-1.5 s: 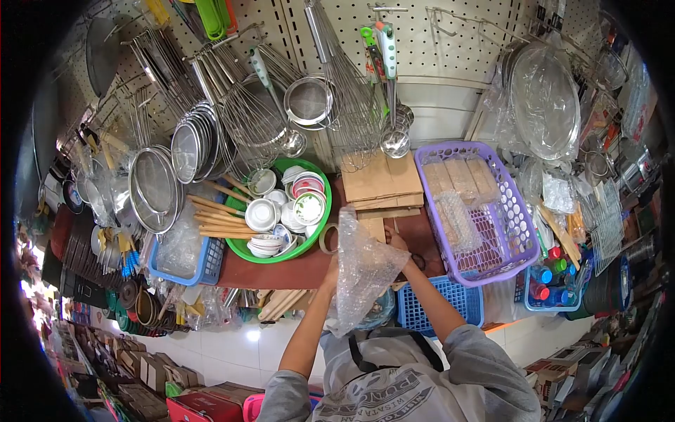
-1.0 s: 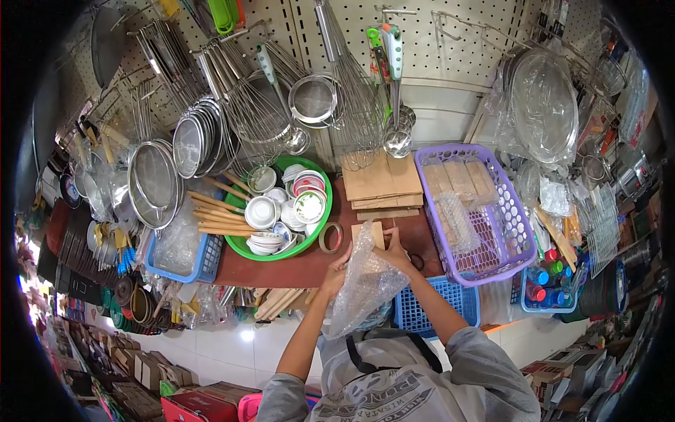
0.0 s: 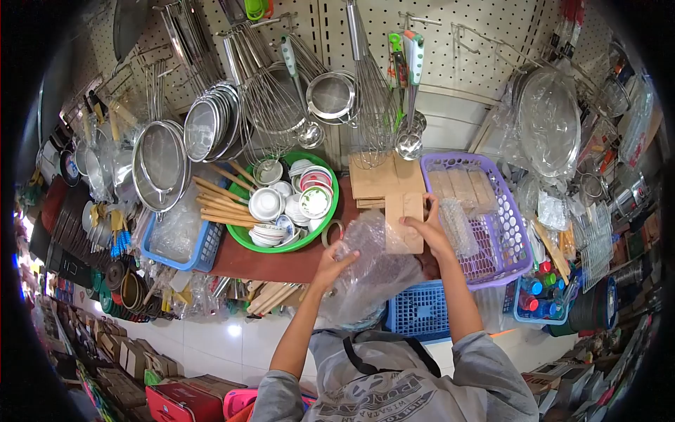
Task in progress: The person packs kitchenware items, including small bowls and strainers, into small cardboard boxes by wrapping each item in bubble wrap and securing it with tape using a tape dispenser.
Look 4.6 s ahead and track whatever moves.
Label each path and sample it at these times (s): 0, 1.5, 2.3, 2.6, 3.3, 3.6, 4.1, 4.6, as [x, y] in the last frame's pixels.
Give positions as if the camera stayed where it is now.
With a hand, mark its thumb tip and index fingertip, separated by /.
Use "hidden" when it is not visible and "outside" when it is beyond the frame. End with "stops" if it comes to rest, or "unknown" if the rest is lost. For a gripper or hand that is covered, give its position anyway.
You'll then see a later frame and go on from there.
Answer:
small brown cardboard box: [404, 223] [397, 279] [404, 270] [399, 264] [395, 266] [372, 274] [368, 274] [367, 270]
clear bubble wrap sheet: [369, 269] [374, 227] [370, 235] [364, 238] stops
left hand: [358, 252]/[356, 248] [358, 235]/[345, 214] [354, 284]/[355, 268] [356, 282]/[351, 264] [342, 283]/[343, 261] [341, 284]/[342, 259] [339, 293]/[338, 257] [346, 291]/[339, 254]
right hand: [401, 221]/[421, 197] [395, 284]/[378, 259] [402, 273]/[386, 237] [397, 268]/[381, 237] [394, 270]/[381, 240] [369, 277]/[353, 254] stops

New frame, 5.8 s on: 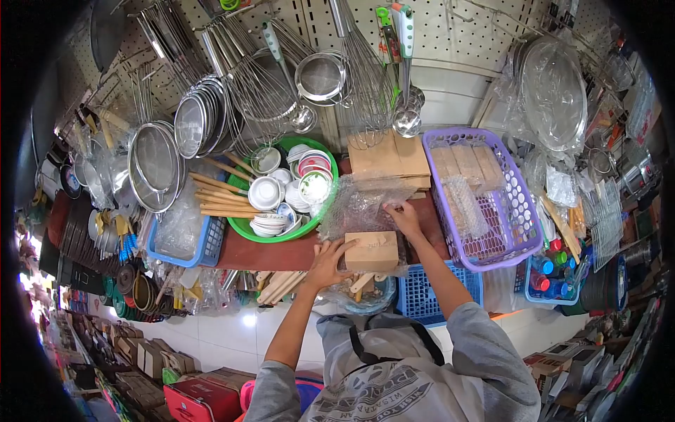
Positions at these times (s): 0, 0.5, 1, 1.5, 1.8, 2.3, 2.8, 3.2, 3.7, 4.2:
small brown cardboard box: [371, 250] [377, 248] [377, 246] [375, 246] [375, 245] [373, 248] [375, 253] [377, 250] [376, 239] [375, 234]
clear bubble wrap sheet: [366, 220] [371, 219] [374, 221] [371, 224] [372, 225] [372, 234] [373, 238] [375, 239] [374, 232] [374, 230]
left hand: [355, 277]/[356, 242] [362, 276]/[358, 236] [365, 271]/[362, 235] [361, 265]/[352, 236] [364, 263]/[351, 234] [360, 256]/[353, 236] [358, 244]/[361, 232] [371, 263]/[363, 232] [364, 257]/[362, 221] [363, 253]/[360, 220]
right hand: [383, 207]/[389, 202] [411, 198]/[411, 198] [410, 207]/[414, 207] [386, 267]/[377, 243] [383, 265]/[372, 246] [383, 267]/[372, 245] [382, 252]/[372, 234] [380, 243]/[374, 231] [379, 233]/[375, 226] [381, 251]/[375, 218]

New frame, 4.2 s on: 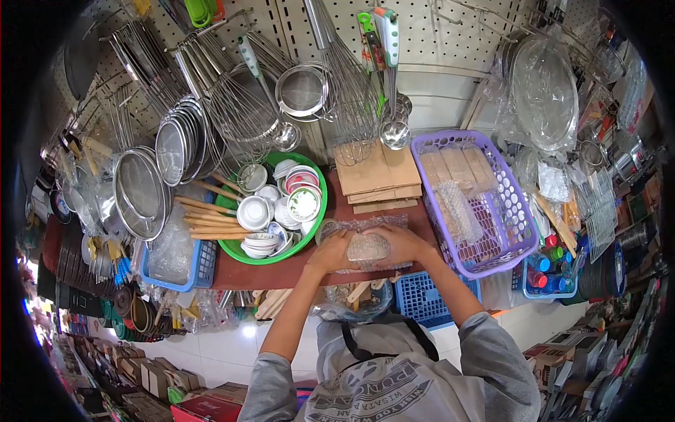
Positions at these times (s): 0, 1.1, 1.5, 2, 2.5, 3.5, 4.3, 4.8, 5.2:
left hand: [357, 267]/[352, 234] [363, 268]/[353, 230] [363, 271]/[351, 237] [363, 273]/[352, 238] [364, 278]/[352, 240] stops
right hand: [376, 266]/[368, 232] [375, 231]/[372, 224] [377, 231]/[370, 229] [375, 236]/[371, 231] [380, 273]/[377, 239] [379, 274]/[371, 238] [379, 275]/[372, 237] [388, 257]/[383, 235] [383, 276]/[378, 233]

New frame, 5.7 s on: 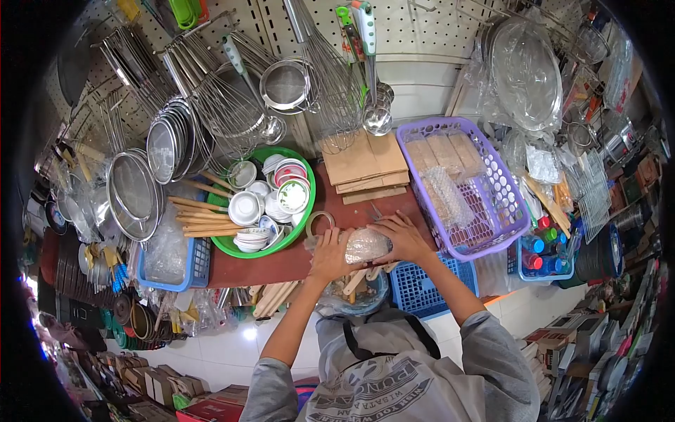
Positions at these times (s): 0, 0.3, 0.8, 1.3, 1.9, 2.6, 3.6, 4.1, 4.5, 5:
small brown cardboard box: [365, 246] [365, 244] [363, 241] [366, 238] [365, 223] [368, 228] [368, 237] [368, 238] [365, 247] [367, 249]
clear bubble wrap sheet: [365, 246] [365, 244] [363, 241] [366, 238] [365, 222] [368, 228] [367, 237] [366, 239] [362, 249] [365, 249]
left hand: [364, 266]/[351, 228] [362, 262]/[349, 228] [365, 260]/[351, 226] [367, 260]/[351, 225] [360, 249]/[334, 217] [366, 258]/[346, 219] [364, 259]/[350, 225] [364, 259]/[349, 228] [363, 262]/[348, 229] [366, 257]/[351, 231]
right hand: [376, 264]/[371, 226] [377, 259]/[373, 222] [372, 242]/[369, 218] [373, 245]/[374, 215] [414, 211]/[407, 200] [394, 229]/[389, 198] [396, 210]/[390, 206] [383, 216]/[388, 191] [382, 220]/[378, 219] [387, 219]/[373, 215]

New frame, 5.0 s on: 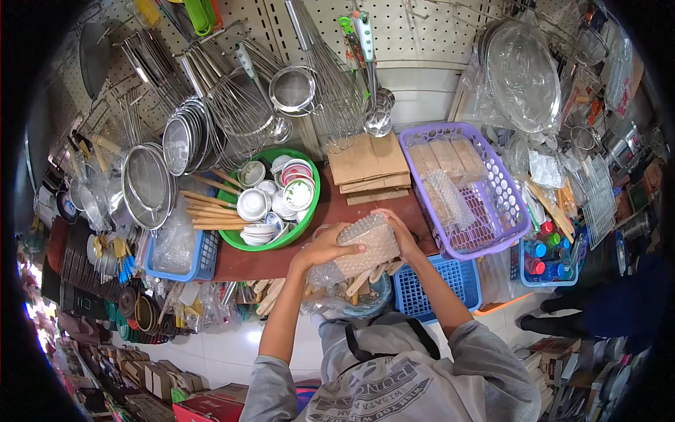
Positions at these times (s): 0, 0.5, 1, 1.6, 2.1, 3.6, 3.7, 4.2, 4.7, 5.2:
small brown cardboard box: [366, 245] [370, 241] [376, 227] [373, 225] [375, 217] [485, 177] [485, 178] [479, 179] [472, 182] [474, 185]
clear bubble wrap sheet: [364, 245] [368, 241] [374, 226] [373, 224] [375, 217] [485, 177] [485, 178] [479, 179] [472, 182] [474, 185]
left hand: [364, 251]/[352, 228] [360, 238]/[351, 222] [354, 236]/[345, 212] [332, 221]/[340, 203] [371, 246]/[341, 188] [489, 172]/[481, 147] [488, 174]/[480, 149] [483, 172]/[473, 147] [477, 174]/[469, 151] [478, 176]/[473, 163]
right hand: [386, 216]/[373, 213] [393, 212]/[382, 212] [404, 205]/[393, 201] [407, 209]/[395, 202] [412, 207]/[392, 202] [500, 187]/[484, 185] [502, 186]/[487, 184] [495, 194]/[497, 197] [490, 192]/[483, 197] [475, 200]/[491, 195]

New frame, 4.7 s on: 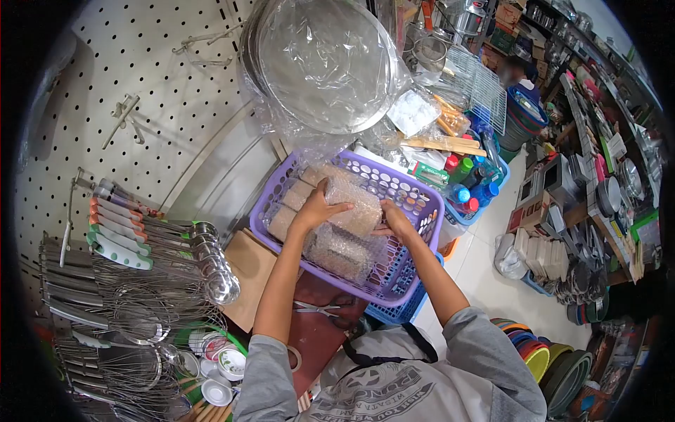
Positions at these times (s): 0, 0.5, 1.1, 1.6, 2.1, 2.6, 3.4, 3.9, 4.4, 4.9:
small brown cardboard box: [352, 208] [357, 211] [367, 222] [364, 227] [358, 226] [353, 224] stops
clear bubble wrap sheet: [352, 208] [357, 211] [367, 222] [364, 227] [358, 226] [353, 224] stops
left hand: [353, 208]/[326, 179] [354, 202]/[339, 184] [370, 212]/[324, 192] [364, 222]/[339, 215] [349, 224]/[326, 204] [341, 233]/[325, 206] [340, 230]/[320, 205] [323, 258]/[313, 240] [257, 343]/[244, 334] [251, 338]/[239, 327]
right hand: [377, 199]/[374, 203] [371, 233]/[380, 201] [380, 253]/[391, 211] [381, 256]/[392, 226] [372, 254]/[387, 226] [371, 249]/[364, 231] [366, 248]/[373, 224] [358, 246]/[354, 214] [286, 304]/[270, 295] [281, 290]/[266, 286]

